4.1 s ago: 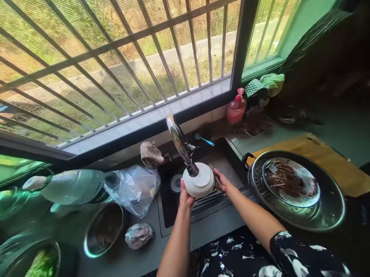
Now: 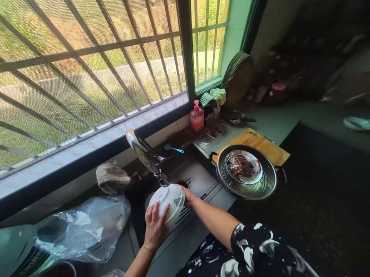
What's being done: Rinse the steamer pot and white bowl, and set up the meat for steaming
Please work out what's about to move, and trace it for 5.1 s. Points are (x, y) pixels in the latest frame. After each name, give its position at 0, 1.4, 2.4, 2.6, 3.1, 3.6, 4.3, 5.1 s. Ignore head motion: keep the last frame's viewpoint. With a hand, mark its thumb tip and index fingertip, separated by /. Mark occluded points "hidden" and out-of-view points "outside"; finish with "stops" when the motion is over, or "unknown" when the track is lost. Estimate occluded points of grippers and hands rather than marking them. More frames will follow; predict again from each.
white bowl: (166, 204) (184, 190) (253, 126) (264, 137) stops
left hand: (159, 223)/(168, 205) (183, 204)/(177, 188) (189, 199)/(189, 203) (187, 201)/(182, 199) (185, 202)/(180, 195) (208, 173)/(201, 171) (230, 155)/(233, 156) (230, 160)/(233, 162)

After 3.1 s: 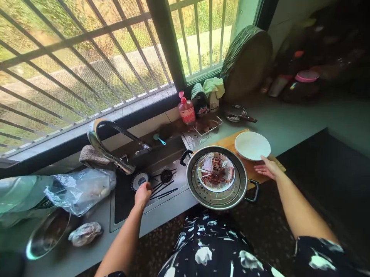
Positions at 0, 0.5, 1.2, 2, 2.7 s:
plate of sliced meat: (216, 172) (216, 172) (216, 173) (216, 179) (216, 185)
left hand: (150, 191)/(150, 183) (167, 172)/(167, 167) (200, 158)/(206, 160) (198, 164)/(205, 165) (199, 167)/(204, 171)
right hand: (261, 159)/(258, 163) (290, 192)/(290, 193) (235, 169)/(228, 168) (234, 172)/(227, 171) (230, 175)/(227, 175)

